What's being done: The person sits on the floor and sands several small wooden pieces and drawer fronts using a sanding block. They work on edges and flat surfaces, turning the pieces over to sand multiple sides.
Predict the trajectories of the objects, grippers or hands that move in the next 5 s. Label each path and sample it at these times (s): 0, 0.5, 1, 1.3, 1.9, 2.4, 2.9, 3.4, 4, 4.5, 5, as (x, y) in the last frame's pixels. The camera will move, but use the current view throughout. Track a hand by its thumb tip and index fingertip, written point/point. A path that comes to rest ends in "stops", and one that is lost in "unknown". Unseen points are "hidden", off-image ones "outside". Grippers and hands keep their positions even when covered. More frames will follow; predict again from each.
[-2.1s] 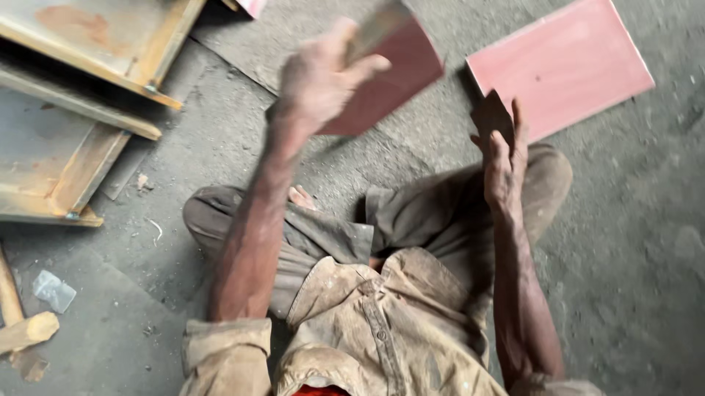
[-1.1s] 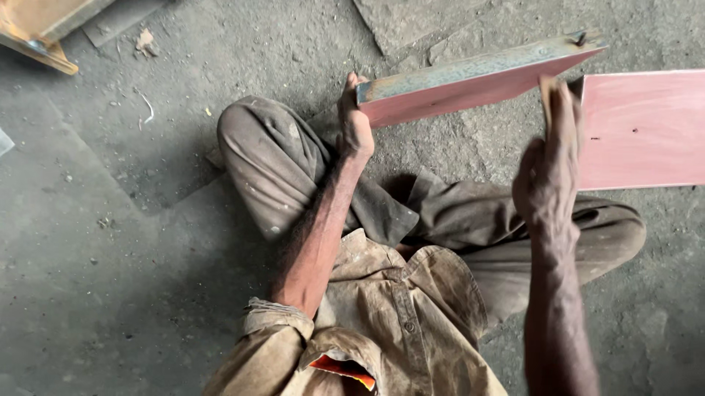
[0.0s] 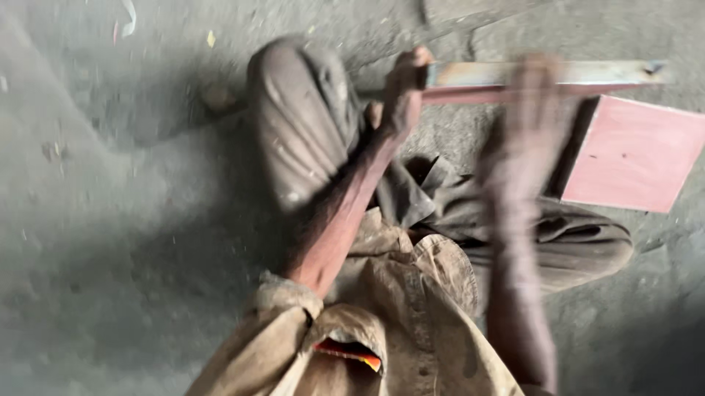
pink-faced rimmed door panel: (534, 84) (537, 94) (551, 107) (557, 115) (573, 122) (550, 114) (560, 113) (551, 115) (548, 115) (546, 104) (550, 92)
brown sandpaper piece: hidden (448, 81) (619, 89) (584, 102) (617, 117) (682, 185) (686, 103) (683, 102) (595, 118) (606, 99) hidden
left hand: (421, 36)/(437, 59) (414, 57)/(429, 70) (533, 112)/(520, 77) (539, 124)/(518, 103) (554, 129)/(534, 108) (538, 120)/(529, 90) (549, 131)/(550, 96) (542, 128)/(540, 97) (535, 123)/(533, 97) (472, 114)/(472, 84) (453, 105)/(450, 73)
right hand: (502, 118)/(526, 64) (475, 144)/(452, 100) (578, 115)/(601, 83) (567, 129)/(597, 97) (563, 142)/(600, 112) (655, 188)/(675, 164) (676, 135)/(682, 101) (671, 141)/(678, 114) (580, 150)/(595, 115) (556, 132)/(571, 96) (488, 125)/(505, 82)

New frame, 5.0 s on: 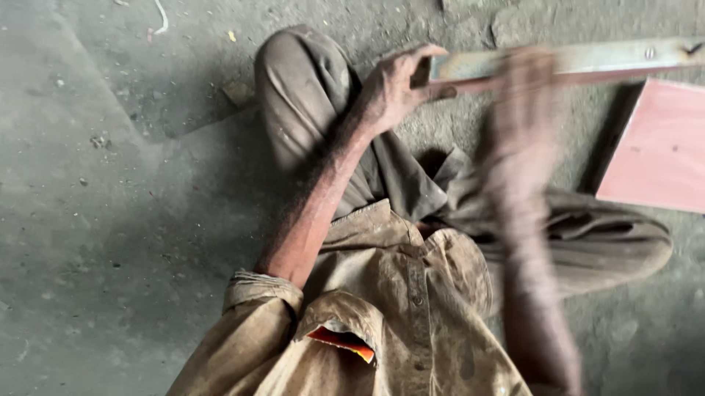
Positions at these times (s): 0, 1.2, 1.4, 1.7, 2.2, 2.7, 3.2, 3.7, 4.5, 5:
pink-faced rimmed door panel: (562, 66) (553, 88) (545, 93) (700, 156) (671, 154) (673, 136) (695, 140) (689, 131) outside (694, 146)
brown sandpaper piece: hidden (680, 165) (631, 193) outside (653, 182) outside (655, 119) outside outside outside
left hand: (450, 87)/(448, 51) (630, 93)/(618, 41) outside/(670, 67) outside/(687, 102) (656, 132)/(647, 112) (673, 108)/(633, 115) (669, 113)/(632, 106) (662, 95)/(624, 102) (683, 138)/(640, 123) (663, 97)/(616, 114)
right hand: (484, 105)/(501, 54) (652, 183)/(701, 157) (634, 214)/(654, 190) (702, 247)/outside (658, 198)/outside outside outside outside (674, 203)/outside outside

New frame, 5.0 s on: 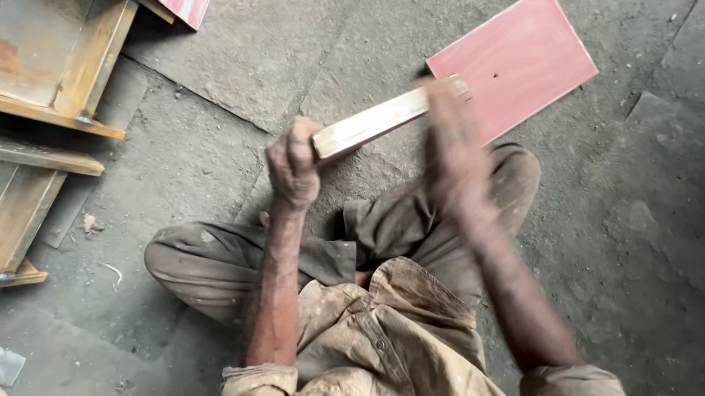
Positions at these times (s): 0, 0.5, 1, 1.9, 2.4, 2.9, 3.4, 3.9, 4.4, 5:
pink-faced rimmed door panel: (377, 123) (381, 139) (374, 132) (379, 133) (347, 138) (284, 165) (284, 159) (300, 168) (286, 167) (287, 167)
brown sandpaper piece: (435, 90) (378, 116) (389, 114) (339, 145) (421, 131) (332, 121) (345, 121) (336, 137) (370, 130) (371, 138)
left hand: (304, 132)/(326, 141) (323, 156)/(343, 149) (305, 146)/(336, 142) (300, 148)/(325, 152) (236, 155)/(269, 144) (201, 175)/(213, 151) (196, 162)/(220, 157) (222, 167)/(241, 170) (205, 160)/(229, 161) (208, 151)/(238, 152)
right hand: (450, 144)/(450, 103) (397, 163)/(382, 121) (404, 164)/(397, 121) (366, 189)/(349, 154) (419, 138)/(427, 95) (334, 163)/(334, 115) (351, 151)/(334, 122) (359, 170)/(345, 142) (369, 147)/(353, 122) (357, 151)/(354, 123)

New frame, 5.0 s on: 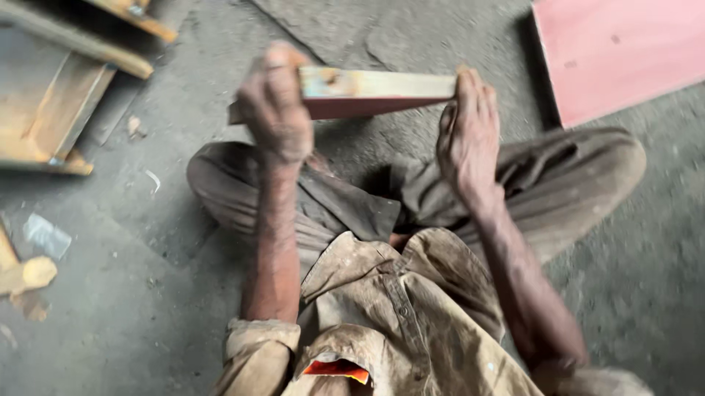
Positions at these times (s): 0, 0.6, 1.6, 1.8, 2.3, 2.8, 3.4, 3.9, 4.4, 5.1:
pink-faced rimmed door panel: (358, 97) (337, 88) (318, 91) (317, 99) (316, 110) (294, 94) (285, 94) (312, 88) (350, 69) (327, 88)
brown sandpaper piece: (462, 82) (402, 73) (376, 94) (424, 94) (346, 69) (325, 48) (331, 60) (424, 69) outside (448, 56)
left hand: (275, 54)/(304, 68) (276, 27)/(303, 41) (270, 32)/(303, 51) (261, 54)/(297, 68) (265, 80)/(298, 98) (248, 70)/(289, 74) (222, 68)/(263, 87) (249, 60)/(281, 76) (305, 13)/(330, 43) (236, 50)/(272, 66)
right hand: (438, 96)/(447, 59) (403, 115)/(392, 69) (395, 113)/(387, 107) (439, 68)/(441, 58) (333, 100)/(344, 68) (316, 87)/(308, 58) (319, 104)/(321, 78) (407, 70)/(437, 55) (387, 66)/(336, 17) (457, 82)/(433, 38)

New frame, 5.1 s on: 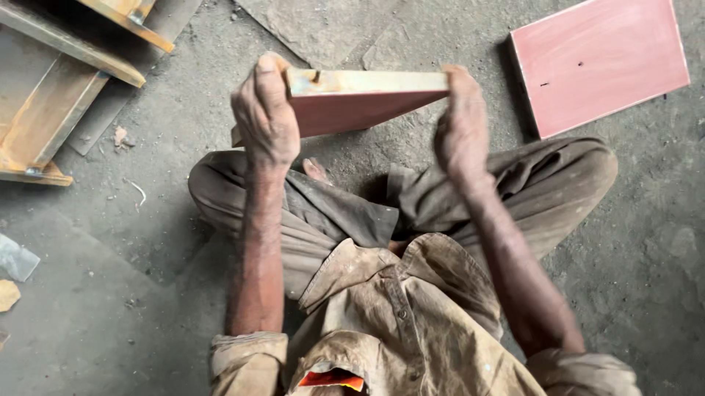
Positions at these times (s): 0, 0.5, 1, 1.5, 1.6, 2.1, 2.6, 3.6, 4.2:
pink-faced rimmed door panel: (347, 101) (365, 97) (360, 93) (355, 100) (360, 98) (424, 83) (449, 74) (308, 115) (320, 120)
brown sandpaper piece: (448, 77) (418, 67) (450, 63) (474, 83) (471, 80) (565, 30) (481, 12) (356, 144) (396, 108)
left hand: (271, 64)/(294, 80) (291, 56)/(305, 81) (301, 51)/(323, 65) (261, 60)/(283, 78) (263, 58)/(285, 76) (293, 81)/(312, 85) (418, 87)/(385, 42) (255, 110)/(222, 91) (254, 110)/(226, 100)
right hand: (455, 99)/(436, 61) (430, 103)/(418, 69) (448, 101)/(437, 67) (465, 90)/(466, 62) (475, 82)/(479, 61) (601, 22)/outside (514, 35)/outside (379, 155)/(361, 132) (395, 140)/(390, 115)

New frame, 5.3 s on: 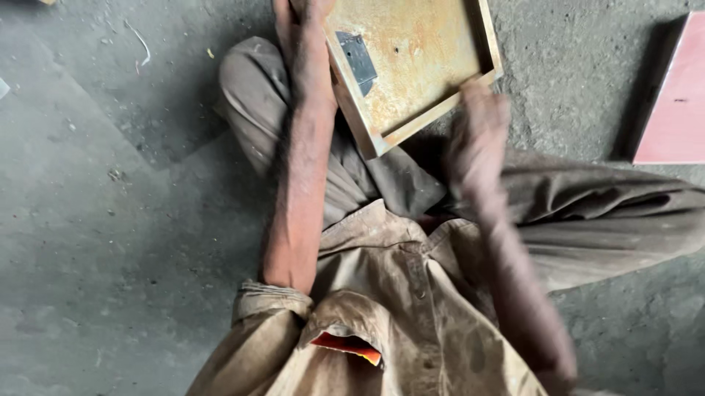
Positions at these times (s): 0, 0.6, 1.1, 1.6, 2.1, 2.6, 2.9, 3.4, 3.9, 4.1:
pink-faced rimmed door panel: (402, 49) (399, 59) (399, 44) (401, 49) (404, 53) (396, 41) (404, 41) (475, 44) (535, 44) (522, 52)
brown sandpaper piece: (471, 88) (485, 82) (403, 137) (408, 125) (493, 79) (455, 104) (484, 87) (423, 135) (489, 55) (444, 169)
right hand: (448, 124)/(443, 89) (472, 117)/(481, 81) (423, 161)/(422, 127) (412, 161)/(413, 123) (473, 117)/(477, 82) (429, 153)/(434, 118) (474, 125)/(479, 77) (409, 160)/(430, 117) (448, 139)/(495, 97) (428, 171)/(471, 122)

